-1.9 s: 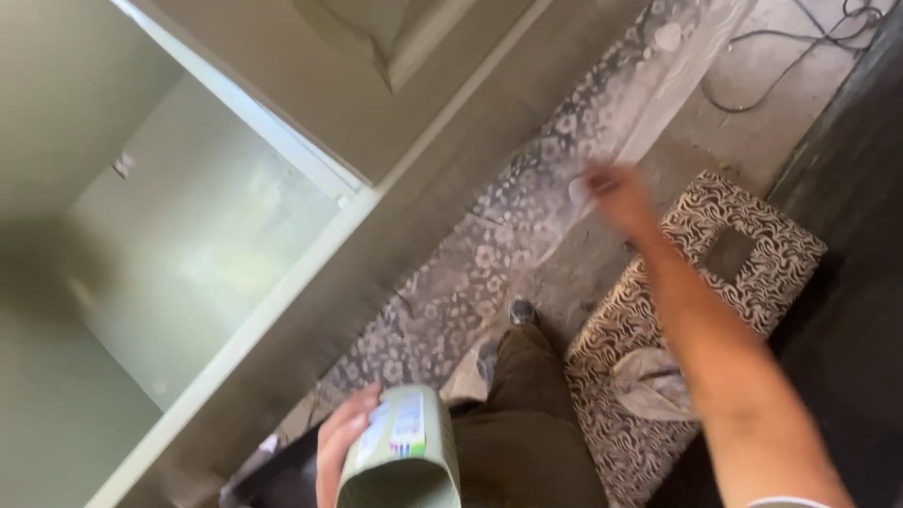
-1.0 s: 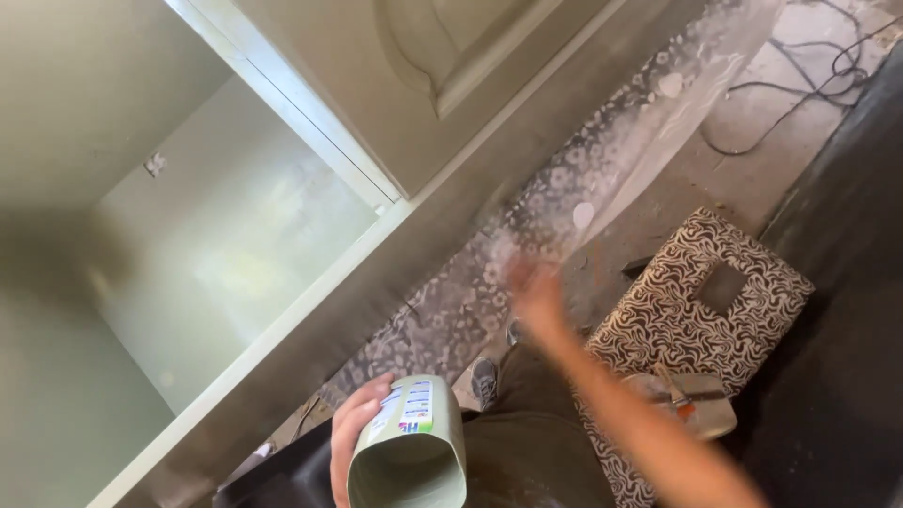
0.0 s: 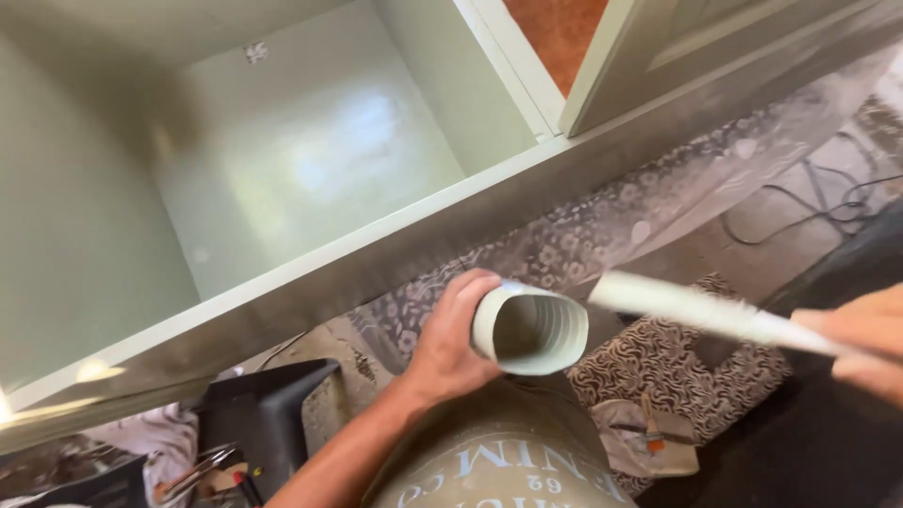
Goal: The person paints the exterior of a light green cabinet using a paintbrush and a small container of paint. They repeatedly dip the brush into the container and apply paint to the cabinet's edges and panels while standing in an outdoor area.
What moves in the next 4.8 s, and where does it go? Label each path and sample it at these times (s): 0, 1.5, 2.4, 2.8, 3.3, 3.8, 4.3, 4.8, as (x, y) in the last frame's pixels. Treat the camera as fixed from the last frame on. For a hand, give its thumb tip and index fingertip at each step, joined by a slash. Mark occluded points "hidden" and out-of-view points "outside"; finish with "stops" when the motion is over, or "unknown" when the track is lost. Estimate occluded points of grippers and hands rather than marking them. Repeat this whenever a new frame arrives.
cut-off plastic paint container: (528, 329) (638, 251) (707, 237) (699, 236) (707, 232) (721, 230) (646, 256) (581, 284)
white-handled paintbrush: (734, 319) (789, 238) (685, 200) (766, 151) (824, 101) outside (875, 74) outside
left hand: (523, 354)/(495, 279) (646, 280)/(616, 209) (697, 229)/(677, 196) (679, 223)/(668, 198) (685, 223)/(673, 197) (701, 226)/(684, 198) (618, 260)/(617, 229) (550, 282)/(554, 264)
right hand: (830, 360)/(782, 313) (809, 283)/(784, 254) (723, 215)/(703, 208) (794, 167)/(782, 173) (834, 131)/(826, 123) outside (892, 106)/(886, 93) (878, 97)/(868, 91)

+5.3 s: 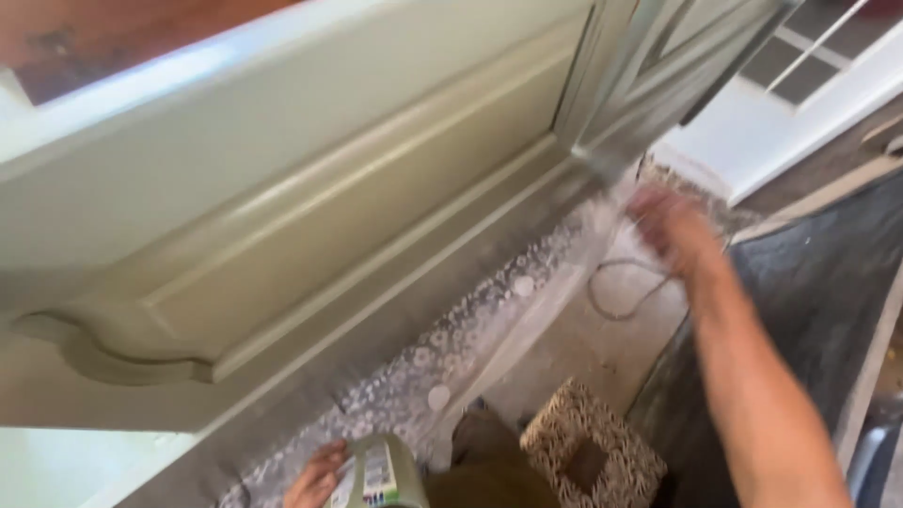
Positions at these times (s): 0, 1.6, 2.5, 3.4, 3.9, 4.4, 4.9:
cut-off plastic paint container: (378, 477) (394, 480) (461, 404) (465, 378) (440, 413) (463, 388) (454, 398)
white-handled paintbrush: (624, 189) (417, 419) (456, 404) (532, 363) (517, 321) (577, 241) (583, 237)
left hand: (331, 483)/(341, 466) (361, 475)/(365, 438) (481, 432)/(435, 371) (475, 415)/(436, 355) (456, 440)/(411, 376) (476, 409)/(433, 357) (444, 398)/(424, 365)
right hand: (642, 217)/(632, 195) (459, 403)/(452, 409) (511, 424)/(508, 408) (592, 364)/(563, 345) (538, 345)/(525, 327) (590, 260)/(580, 256) (596, 264)/(586, 261)

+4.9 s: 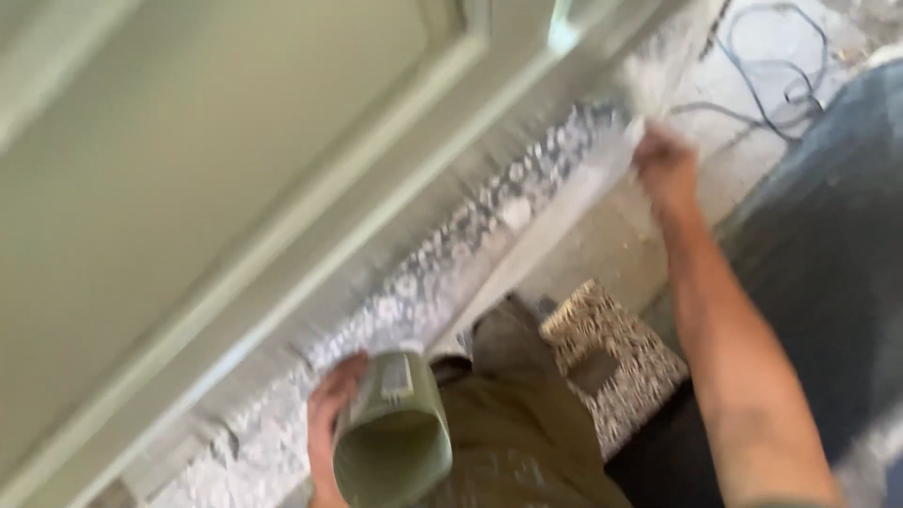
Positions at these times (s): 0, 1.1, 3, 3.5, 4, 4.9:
cut-off plastic paint container: (391, 430) (471, 366) (641, 291) (675, 237) (599, 231) (767, 78)
white-handled paintbrush: (628, 127) (642, 120) (631, 115) (560, 184) (621, 127) (835, 4)
left hand: (379, 429)/(353, 389) (443, 355)/(429, 318) (607, 279)/(585, 237) (643, 234)/(623, 199) (567, 195)/(557, 165) (776, 133)/(755, 18)
right hand: (642, 167)/(629, 162) (660, 165)/(654, 143) (680, 132)/(657, 107) (594, 191)/(572, 181) (632, 156)/(622, 147) outside

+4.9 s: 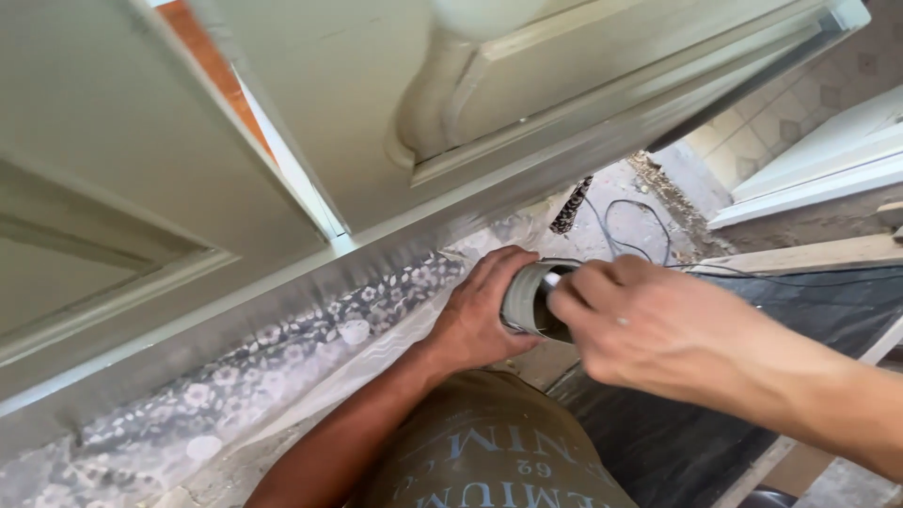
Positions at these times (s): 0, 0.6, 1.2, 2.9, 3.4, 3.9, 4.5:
cut-off plastic paint container: (536, 299) (551, 275) (463, 325) (532, 383) (523, 417) (519, 412) (520, 374)
white-handled paintbrush: (553, 281) (635, 256) (597, 245) (492, 253) (401, 310) (469, 242) (467, 278)
left hand: (538, 340)/(533, 256) (537, 321)/(525, 240) (476, 359)/(444, 292) (560, 411)/(495, 332) (551, 435)/(486, 376) (546, 435)/(478, 373) (537, 406)/(484, 320)
right hand: (593, 320)/(613, 325) (703, 288)/(689, 261) (609, 279)/(608, 252) (520, 280)/(510, 279) (452, 325)/(449, 324) (487, 270)/(478, 257) (483, 295)/(472, 293)

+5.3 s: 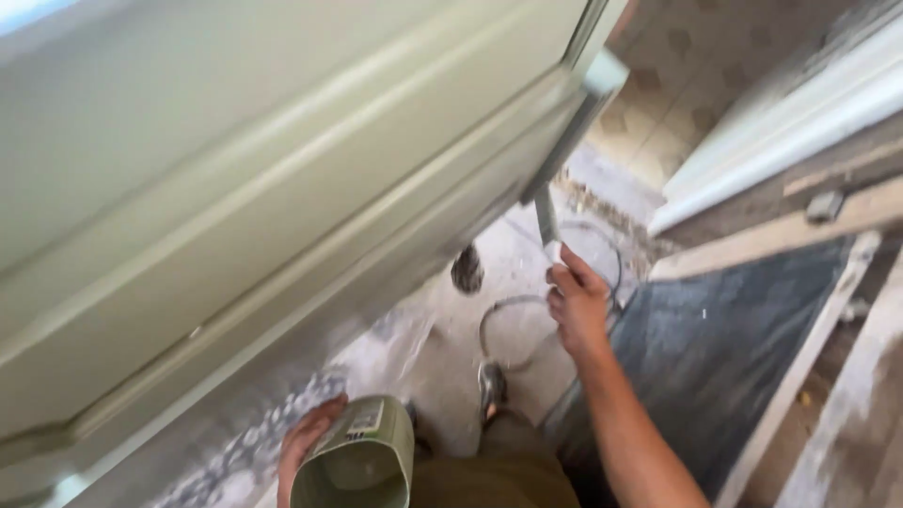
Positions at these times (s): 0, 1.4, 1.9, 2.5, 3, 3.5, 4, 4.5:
cut-off plastic paint container: (356, 459) (461, 387) (470, 374) (518, 332) (481, 318) (420, 382) (435, 398) (441, 394)
white-handled paintbrush: (550, 240) (420, 436) (454, 399) (521, 324) (570, 270) (578, 219) (571, 189) (583, 196)
left hand: (332, 455)/(330, 417) (466, 435)/(420, 356) (479, 416)/(428, 345) (527, 379)/(478, 310) (505, 352)/(446, 304) (464, 405)/(385, 364) (466, 419)/(406, 374) (470, 420)/(410, 374)
right hand: (549, 275)/(554, 251) (463, 462)/(476, 409) (510, 402)/(512, 379) (571, 334)/(598, 321) (636, 274)/(605, 248) (599, 257)/(591, 226) (590, 226)/(582, 196) (592, 221)/(588, 196)

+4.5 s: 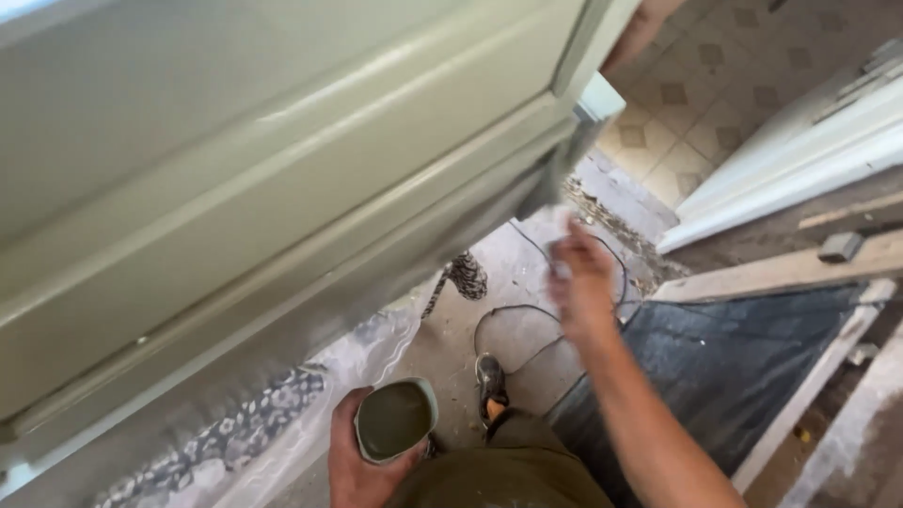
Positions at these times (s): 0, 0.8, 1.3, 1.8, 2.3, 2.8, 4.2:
cut-off plastic paint container: (395, 419) (393, 452) (369, 458) (369, 455) (377, 441) (383, 442) (360, 457)
white-handled paintbrush: (556, 233) (471, 274) (530, 255) (471, 259) (501, 260) (517, 252) (514, 241)
left hand: (421, 449)/(367, 396) (428, 466)/(365, 412) (390, 466)/(351, 424) (393, 461)/(357, 416) (375, 456)/(357, 409) (432, 466)/(360, 404) (391, 470)/(340, 415)
right hand: (562, 260)/(563, 232) (497, 301)/(490, 275) (522, 289)/(510, 307) (486, 287)/(481, 270) (496, 298)/(492, 299) (525, 263)/(525, 266) (517, 266)/(520, 253)

